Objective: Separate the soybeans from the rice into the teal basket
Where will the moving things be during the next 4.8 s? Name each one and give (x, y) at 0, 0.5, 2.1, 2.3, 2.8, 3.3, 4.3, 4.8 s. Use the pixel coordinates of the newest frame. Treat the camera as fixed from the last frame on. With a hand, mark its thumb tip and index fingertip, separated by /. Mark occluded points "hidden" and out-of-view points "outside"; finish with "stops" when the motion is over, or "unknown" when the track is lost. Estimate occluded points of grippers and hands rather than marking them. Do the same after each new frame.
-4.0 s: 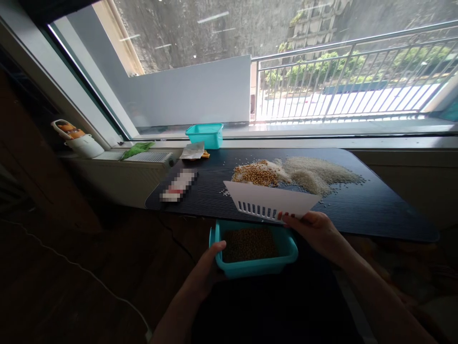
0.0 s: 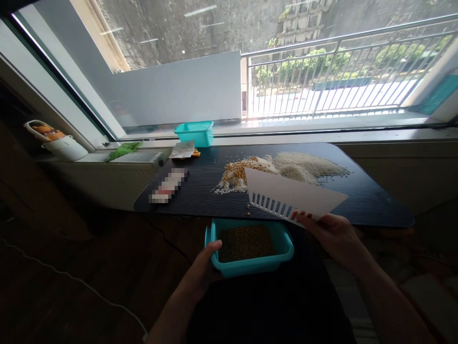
white slotted plastic scraper: (291, 196) (278, 193) (304, 181) (294, 174) (283, 174) (280, 176) (283, 179) (279, 197)
right hand: (296, 216)/(292, 216) (286, 209)/(283, 211) (303, 201)/(299, 201) (297, 192)/(295, 196) (286, 190)/(285, 194) (286, 193)/(285, 198) (290, 195)/(288, 199) (289, 214)/(286, 216)

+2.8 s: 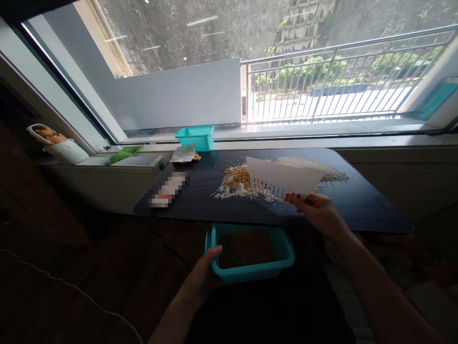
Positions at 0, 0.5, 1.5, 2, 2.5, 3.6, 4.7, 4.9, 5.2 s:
teal plastic basket with soybeans: (250, 252) (251, 252) (250, 253) (251, 252) (251, 252) (249, 251) (243, 248) stops
white slotted plastic scraper: (282, 179) (279, 181) (282, 184) (278, 202) (287, 180) (274, 185) (242, 177) stops
right hand: (286, 195)/(285, 199) (285, 197)/(284, 202) (289, 200)/(287, 204) (288, 219)/(285, 221) (291, 195)/(290, 201) (282, 200)/(281, 206) (252, 188)/(253, 194) stops

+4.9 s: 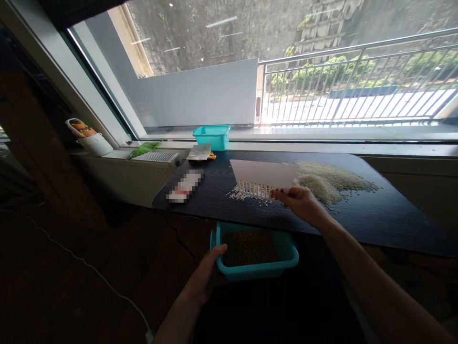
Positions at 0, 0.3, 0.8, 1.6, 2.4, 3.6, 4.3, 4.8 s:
teal plastic basket with soybeans: (255, 251) (255, 251) (252, 251) (245, 252) (272, 261) (269, 259) stops
white slotted plastic scraper: (263, 178) (263, 181) (258, 185) (280, 200) (310, 185) (308, 198) (325, 191) (302, 181)
left hand: (225, 243)/(231, 241) (224, 243)/(230, 242) (222, 243)/(229, 242) (218, 245)/(224, 242) (240, 247)/(246, 248) (238, 246)/(242, 244) stops
right hand: (271, 191)/(270, 198) (272, 193)/(271, 200) (270, 196)/(270, 203) (289, 213)/(288, 217) (313, 199)/(312, 205) (316, 214)/(311, 220) (325, 211)/(321, 213) (304, 196)/(303, 201)

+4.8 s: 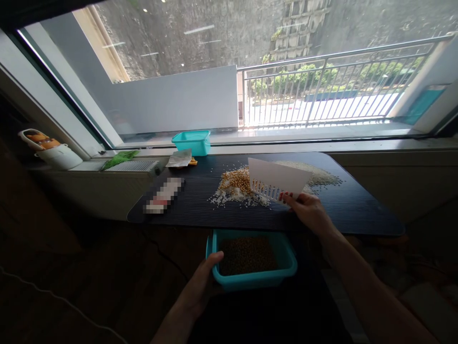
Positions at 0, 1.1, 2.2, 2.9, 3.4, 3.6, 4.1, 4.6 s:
white slotted plastic scraper: (278, 180) (278, 196) (277, 192) (265, 189) (265, 192) (277, 195) (277, 201) (270, 210)
right hand: (280, 194)/(280, 198) (285, 210)/(284, 216) (282, 207)/(281, 213) (272, 201)/(275, 209) (273, 206)/(277, 214) (283, 209)/(283, 216) (286, 216)/(285, 223) (280, 227)/(278, 233)

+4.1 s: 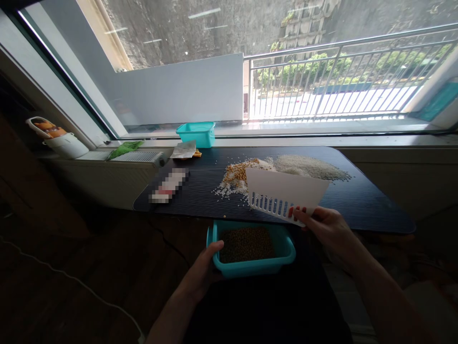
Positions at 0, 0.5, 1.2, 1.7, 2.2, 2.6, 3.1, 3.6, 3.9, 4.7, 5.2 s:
teal plastic basket with soybeans: (251, 248) (251, 248) (228, 244) (233, 246) (233, 245) (219, 244) (178, 241) (172, 238) (169, 237) (254, 254) (253, 252)
white slotted plastic scraper: (283, 195) (276, 204) (230, 208) (272, 196) (306, 182) (263, 177) (176, 194) (160, 200) (153, 202) (294, 173) (286, 173)
left hand: (222, 239)/(227, 239) (222, 240)/(228, 239) (204, 240)/(211, 238) (208, 238)/(215, 238) (207, 238)/(212, 237) (190, 243)/(201, 246) (147, 247)/(157, 247) (143, 243)/(153, 241) (140, 242)/(150, 240) (219, 243)/(228, 243) (222, 240)/(227, 240)
right hand: (293, 210)/(291, 217) (286, 221)/(284, 227) (245, 223)/(239, 227) (274, 213)/(270, 222) (306, 198)/(305, 209) (261, 199)/(260, 201) (191, 200)/(195, 210) (179, 200)/(180, 206) (174, 201)/(174, 207) (298, 187)/(296, 189) (293, 186)/(291, 190)

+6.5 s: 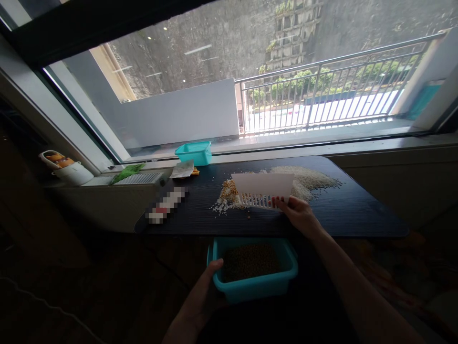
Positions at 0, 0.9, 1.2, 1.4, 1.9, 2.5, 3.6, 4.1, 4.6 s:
teal plastic basket with soybeans: (253, 268) (247, 266) (253, 267) (259, 269) (262, 270) (263, 270) (291, 268) (279, 272) (266, 268)
white slotted plastic scraper: (263, 189) (247, 220) (298, 184) (292, 184) (284, 183) (287, 183) (334, 209) (309, 193) (284, 189)
left hand: (221, 256)/(229, 258) (216, 258)/(222, 259) (220, 257)/(227, 258) (226, 257)/(234, 259) (228, 258)/(236, 260) (229, 258)/(236, 258) (251, 253)/(259, 256) (243, 257)/(252, 258) (233, 256)/(239, 256)
right hand: (274, 198)/(273, 204) (267, 223)/(263, 227) (303, 199)/(301, 200) (301, 196)/(299, 198) (293, 192)/(291, 196) (296, 194)/(293, 195) (340, 222)/(342, 224) (317, 209)/(315, 210) (293, 201)/(292, 204)

